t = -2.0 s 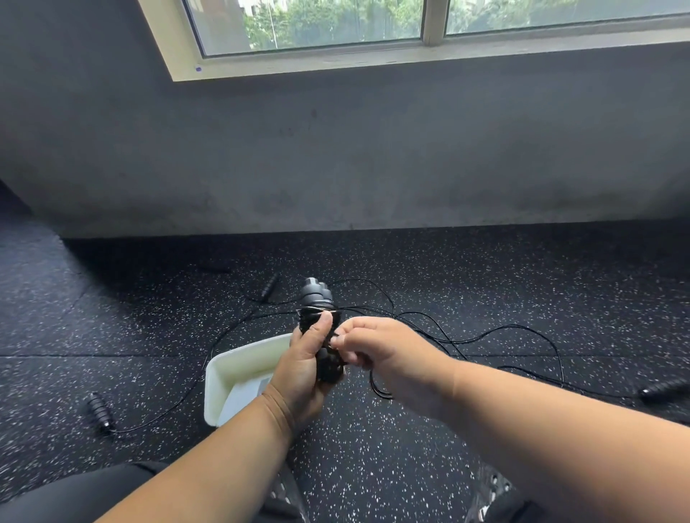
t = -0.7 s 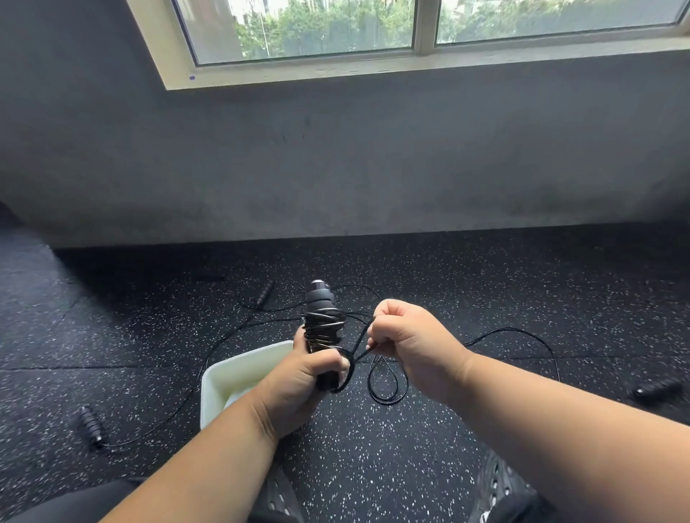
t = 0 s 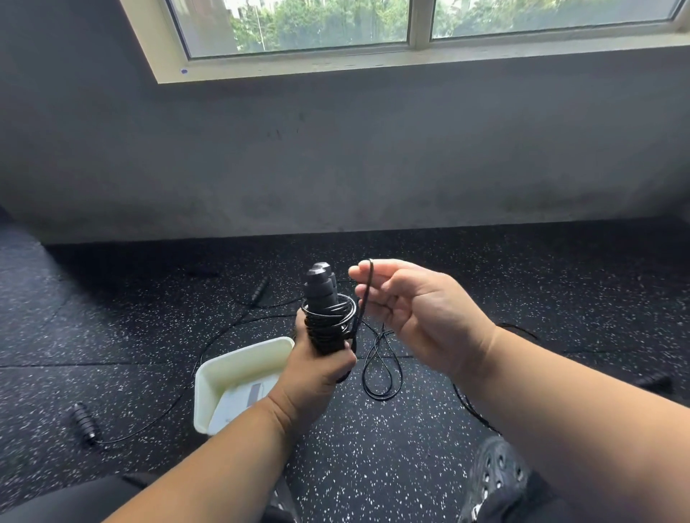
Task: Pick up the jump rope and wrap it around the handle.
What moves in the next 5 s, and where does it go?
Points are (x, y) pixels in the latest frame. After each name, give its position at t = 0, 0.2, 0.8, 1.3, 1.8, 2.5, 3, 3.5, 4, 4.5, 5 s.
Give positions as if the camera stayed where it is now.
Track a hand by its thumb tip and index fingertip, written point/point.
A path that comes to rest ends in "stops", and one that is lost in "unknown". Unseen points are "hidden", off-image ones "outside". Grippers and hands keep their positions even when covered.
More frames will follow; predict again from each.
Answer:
black jump rope: (328, 319) (328, 321) (332, 331) (351, 325) (346, 344) (366, 349) (363, 359) (349, 343) (344, 358) (346, 351) (351, 361)
left hand: (355, 363)/(334, 320) (353, 357)/(320, 309) (356, 370)/(326, 311) (356, 381)/(359, 331) (354, 398)/(359, 381) (371, 409)/(383, 365) (377, 418)/(386, 382) (366, 405)/(378, 366) (354, 414)/(369, 380) (351, 414)/(376, 380) (360, 423)/(387, 385)
right hand: (380, 289)/(357, 272) (351, 293)/(340, 283) (357, 289)/(354, 290) (382, 266)/(377, 269) (366, 296)/(371, 299) (392, 289)/(379, 282) (375, 313)/(357, 312) (359, 302)/(351, 295) (348, 320)/(344, 329) (359, 318)/(351, 311) (355, 326)/(357, 316)

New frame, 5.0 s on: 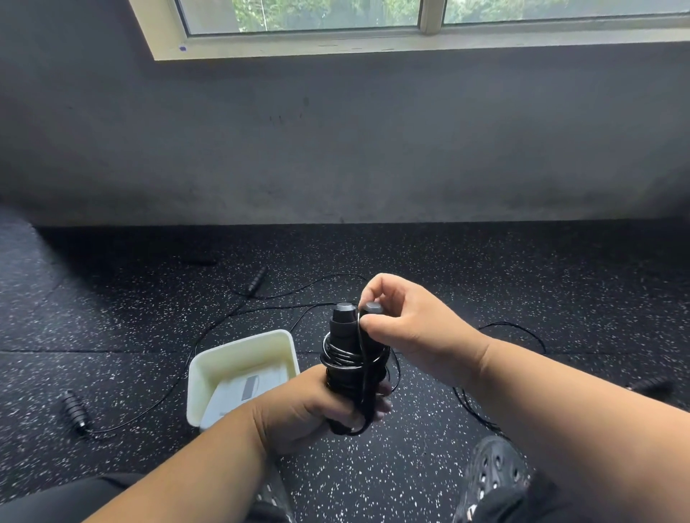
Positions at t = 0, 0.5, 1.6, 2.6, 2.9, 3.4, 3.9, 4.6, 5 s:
black jump rope: (355, 363) (346, 364) (356, 374) (343, 373) (345, 370) (335, 354) (344, 353) (346, 342) (345, 345)
left hand: (362, 429)/(391, 389) (348, 336)/(347, 297) (346, 323)/(354, 306) (323, 323)/(335, 302) (325, 314)/(329, 296) (315, 305)/(314, 286) (322, 307)/(318, 278) (332, 326)/(317, 289) (326, 324)/(315, 295)
right hand: (361, 327)/(363, 315) (355, 320)/(352, 313) (357, 347)/(362, 344) (322, 341)/(352, 333) (333, 337)/(352, 330) (330, 336)/(339, 321) (340, 330)/(349, 319) (354, 332)/(347, 317) (348, 332)/(348, 321)

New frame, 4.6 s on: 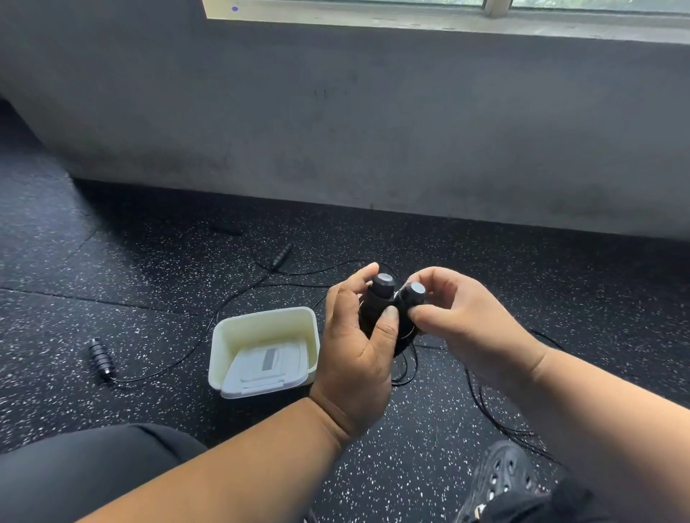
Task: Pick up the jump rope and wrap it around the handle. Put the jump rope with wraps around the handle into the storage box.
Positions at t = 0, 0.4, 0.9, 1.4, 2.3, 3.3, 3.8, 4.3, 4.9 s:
black jump rope: (401, 327) (402, 329) (400, 334) (403, 336) (392, 331) (385, 330) (373, 327) (384, 327) (357, 353)
cream plastic storage box: (263, 345) (263, 345) (263, 345) (263, 345) (263, 345) (263, 345) (281, 344) (354, 391) (353, 394)
pale gray plastic lid: (266, 367) (266, 367) (266, 367) (266, 367) (266, 367) (267, 361) (286, 362) (317, 368) (320, 327)
left hand: (386, 309)/(375, 268) (384, 305)/(375, 275) (386, 303)/(377, 270) (390, 300)/(388, 267) (389, 318)/(382, 302) (291, 393)/(288, 372) (294, 377)/(311, 362) (330, 366)/(345, 365) (288, 304)/(294, 306)
right hand: (411, 317)/(404, 301) (404, 317)/(407, 305) (409, 321)/(408, 308) (418, 319)/(405, 306) (398, 307)/(391, 299) (396, 319)/(403, 318) (386, 318)/(392, 317) (402, 316)/(408, 319) (378, 355)/(384, 362)

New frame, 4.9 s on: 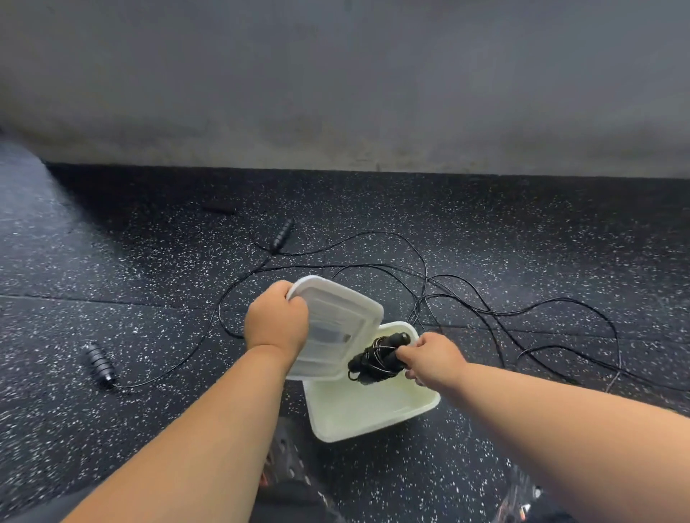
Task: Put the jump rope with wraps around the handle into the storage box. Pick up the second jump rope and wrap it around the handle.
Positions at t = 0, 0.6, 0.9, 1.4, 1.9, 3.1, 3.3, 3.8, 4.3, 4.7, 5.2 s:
black jump rope: (378, 360) (342, 396) (351, 389) (337, 398) (336, 398) (317, 395) stops
black jump rope: (282, 235) (282, 235) (282, 235) (282, 235) (282, 235) (282, 235) (282, 235) (284, 234) (285, 234) (283, 236) (398, 269)
cream plastic storage box: (372, 390) (372, 390) (372, 390) (372, 390) (372, 390) (341, 363) (342, 382) (344, 380) (345, 377) (353, 382) hidden
pale gray plastic lid: (331, 329) (317, 292) (275, 317) (257, 338) (272, 345) (262, 336) stops
left hand: (290, 307)/(297, 309) (276, 288)/(284, 280) (239, 339)/(242, 326) (224, 364)/(218, 362) (250, 357)/(245, 368) (274, 361)/(278, 357) (277, 362)/(287, 350) (282, 362)/(282, 355) (288, 362)/(283, 359) (319, 347)/(311, 329) (407, 284)/(446, 298)
right hand: (403, 358)/(412, 366) (361, 406)/(362, 397) (369, 404)/(369, 403) (364, 424)/(341, 412) (351, 415)/(347, 397) (359, 371)/(350, 356) (406, 333)/(401, 329) (445, 385)/(435, 369) (411, 369)/(417, 370) (391, 305)/(403, 321) (442, 218)/(422, 252)

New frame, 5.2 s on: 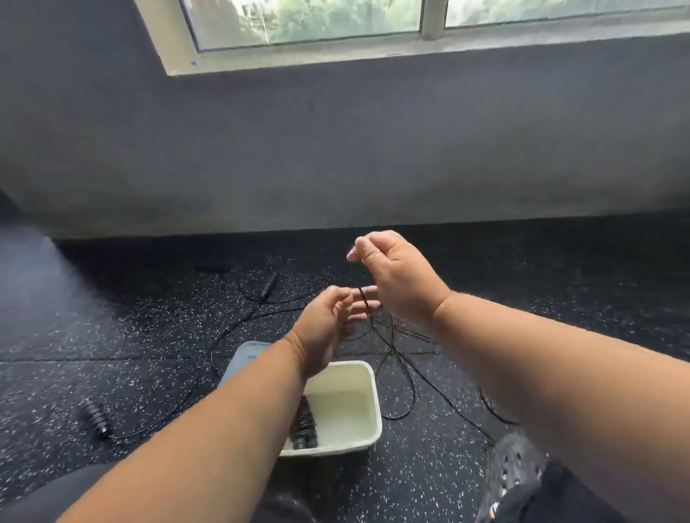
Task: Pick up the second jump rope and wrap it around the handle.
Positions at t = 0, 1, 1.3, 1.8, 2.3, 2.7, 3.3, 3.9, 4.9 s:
black jump rope: (364, 300) (407, 295) (428, 311) (364, 278) (411, 303) (397, 314) (405, 374) (383, 383) (367, 339)
left hand: (351, 293)/(379, 300) (437, 336)/(446, 316) (486, 342)/(484, 340) (321, 206)/(352, 216) (448, 368)/(434, 331) (389, 247)/(415, 273) (421, 334)/(419, 324) (422, 377)/(413, 373) (364, 290)/(375, 300)
right hand: (357, 241)/(349, 264) (413, 230)/(432, 262) (437, 195)/(435, 232) (395, 334)/(395, 350) (409, 225)/(428, 260) (415, 236)/(374, 264) (399, 255)/(384, 285) (433, 206)/(395, 225) (358, 311)/(345, 314)

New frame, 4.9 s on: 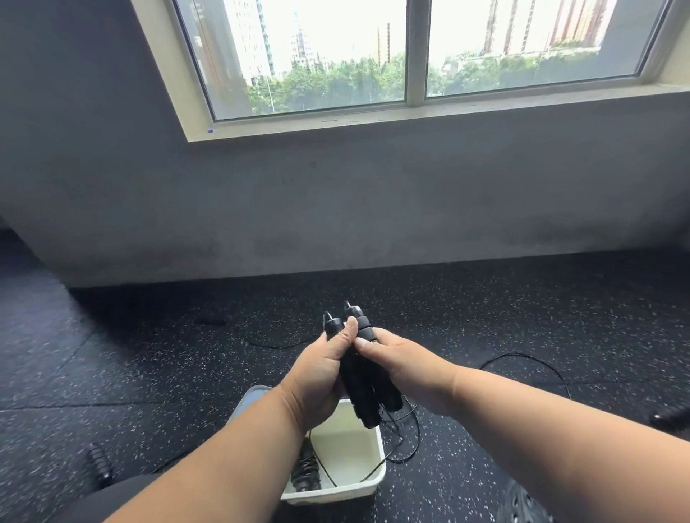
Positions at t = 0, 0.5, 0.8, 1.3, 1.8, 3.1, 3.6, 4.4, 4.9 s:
black jump rope: (365, 372) (362, 372) (362, 373) (370, 339) (366, 375) (398, 403) (320, 331) (378, 357) (368, 355)
left hand: (358, 320)/(369, 331) (354, 316)/(369, 324) (354, 313)/(366, 326) (378, 356)/(368, 337) (387, 409)/(376, 377) (386, 423)/(385, 393) (318, 354)/(311, 337) (380, 395)/(377, 366) (390, 404)/(383, 361)
right hand: (353, 338)/(343, 343) (352, 341)/(343, 342) (351, 344)/(338, 336) (371, 369)/(376, 359) (380, 368)/(372, 364) (392, 347)/(393, 342) (364, 382)/(367, 383) (370, 324)/(381, 351) (391, 303)/(377, 343)

